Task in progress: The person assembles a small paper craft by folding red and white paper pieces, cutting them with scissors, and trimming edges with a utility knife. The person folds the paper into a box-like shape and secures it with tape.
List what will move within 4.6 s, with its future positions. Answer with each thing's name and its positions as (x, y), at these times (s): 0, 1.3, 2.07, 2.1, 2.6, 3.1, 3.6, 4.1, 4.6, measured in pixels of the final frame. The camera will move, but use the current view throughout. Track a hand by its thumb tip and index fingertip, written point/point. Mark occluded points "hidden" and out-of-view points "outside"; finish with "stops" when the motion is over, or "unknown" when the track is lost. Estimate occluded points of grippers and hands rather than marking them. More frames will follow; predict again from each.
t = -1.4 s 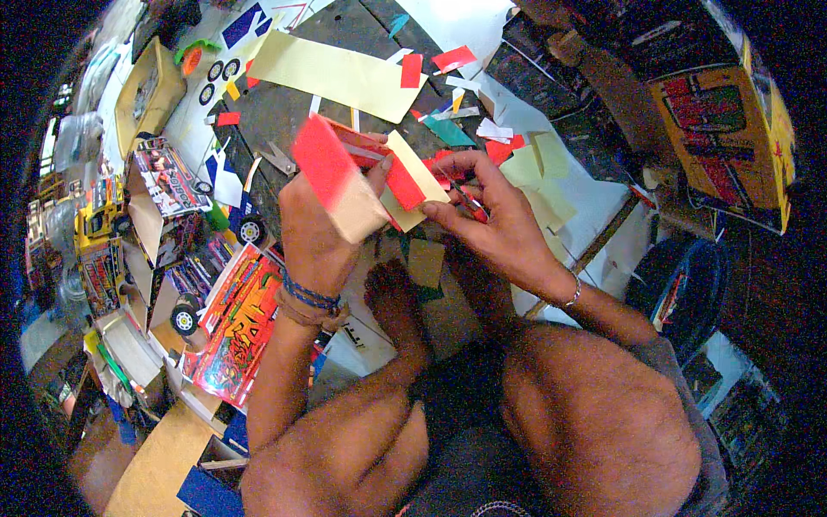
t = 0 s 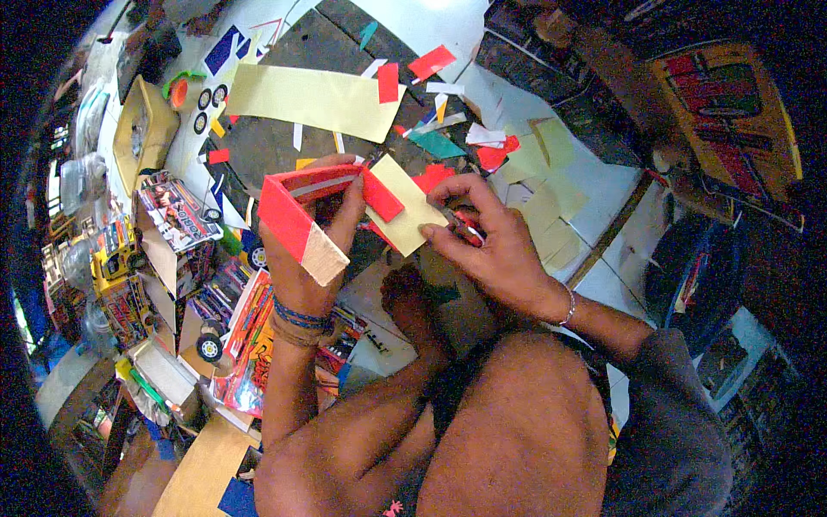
red-covered wooden U-shaped frame: (308, 207) (306, 186) (208, 201) (211, 204) (274, 199) (285, 181) (289, 178) (295, 181) (331, 172)
red sticker sheet with yellow backing: (403, 209) (408, 208) (403, 246) (403, 246) (406, 203) (404, 204) (407, 204) (407, 203) (403, 190)
red-handled utility knife: (465, 229) (471, 223) (483, 283) (482, 283) (478, 218) (477, 216) (479, 216) (481, 214) (442, 238)
left hand: (359, 184)/(348, 167) (368, 181)/(354, 167) (284, 176)/(262, 153) (286, 180)/(264, 156) (359, 190)/(349, 168) (357, 170)/(348, 150) (358, 170)/(350, 150) (361, 174)/(348, 153) (368, 182)/(357, 156)
right hand: (425, 230)/(438, 193) (433, 231)/(439, 194) (467, 254)/(454, 228) (467, 254)/(455, 229) (428, 236)/(458, 205) (427, 236)/(459, 206) (430, 232)/(456, 205) (439, 234)/(459, 205) (465, 236)/(408, 194)

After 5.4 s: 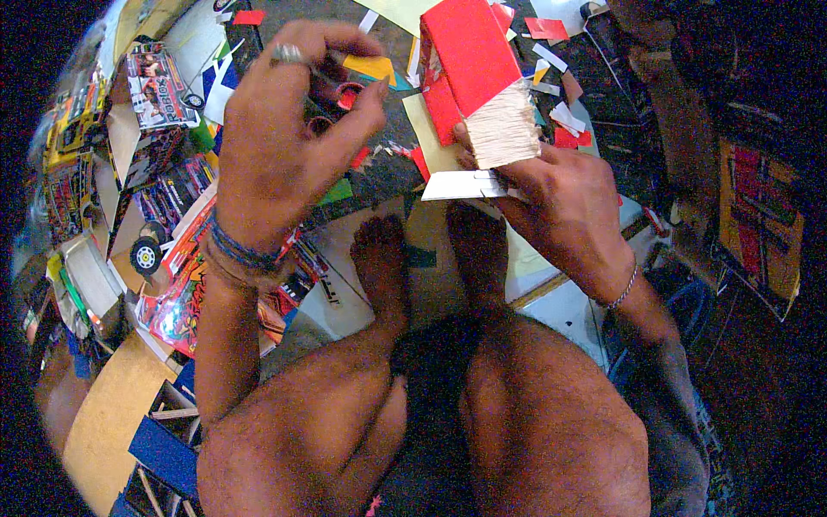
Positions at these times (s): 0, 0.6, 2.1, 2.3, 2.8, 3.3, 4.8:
red-covered wooden U-shaped frame: (468, 71) (502, 64) (489, 51) (491, 50) (494, 48) (493, 48) (442, 56)
red sticker sheet with yellow backing: (433, 140) (454, 144) (464, 144) (465, 143) (466, 145) (467, 146) (468, 139)
red-handled utility knife: (485, 185) (499, 179) hidden (550, 145) (539, 135) (537, 134) (538, 115)
left hand: (376, 99)/(375, 59) (427, 202)/(432, 116) (418, 190)/(448, 124) (417, 187)/(449, 124) (417, 183)/(447, 124) (418, 184)/(452, 124) (424, 175)/(461, 121)
right hand: (497, 198)/(479, 146) (504, 187)/(467, 129) (575, 135)/(565, 119) (569, 137)/(529, 111) (563, 142)/(524, 121) (558, 139)/(524, 117) (582, 127)/(536, 98)

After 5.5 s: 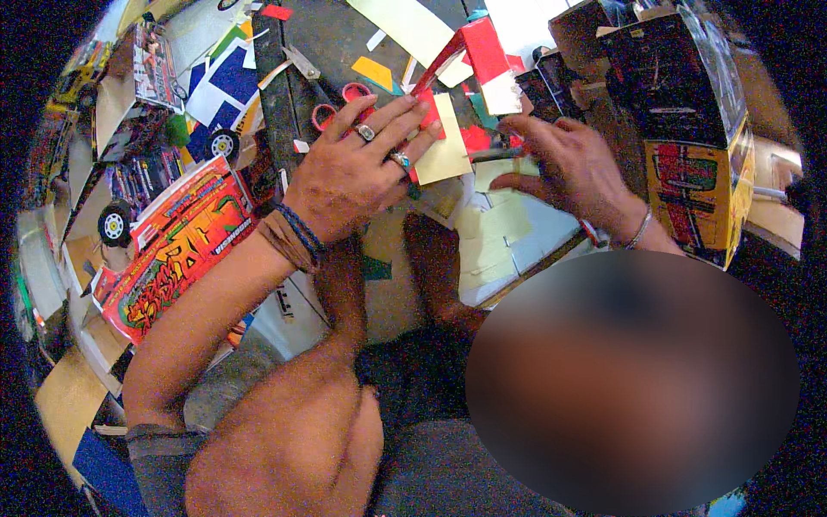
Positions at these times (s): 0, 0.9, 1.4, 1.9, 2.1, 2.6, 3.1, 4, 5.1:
red-covered wooden U-shaped frame: (468, 62) (444, 69) (441, 85) (458, 94) (459, 95) (444, 86) (467, 53) (441, 61) hidden
red sticker sheet with yellow backing: (442, 145) (436, 149) (434, 158) (437, 157) (437, 156) (429, 161) (438, 146) (440, 143) hidden
red-handled utility knife: (507, 154) (497, 174) (498, 183) (489, 200) (485, 205) (479, 188) (473, 167) (443, 169) (440, 167)
left hand: (401, 176)/(438, 128) (398, 197)/(425, 118) (391, 193)/(431, 122) (392, 192)/(429, 127) (394, 190)/(431, 126) (388, 186)/(431, 126) (395, 178)/(432, 121) (397, 179)/(429, 123) unknown
right hand: (508, 174)/(500, 122) (470, 201)/(443, 135) (504, 208)/(518, 178) (496, 219)/(497, 202) (503, 230)/(508, 219) (484, 216)/(498, 197) (477, 202)/(476, 141) (449, 224)/(445, 165) (449, 226)/(443, 164)

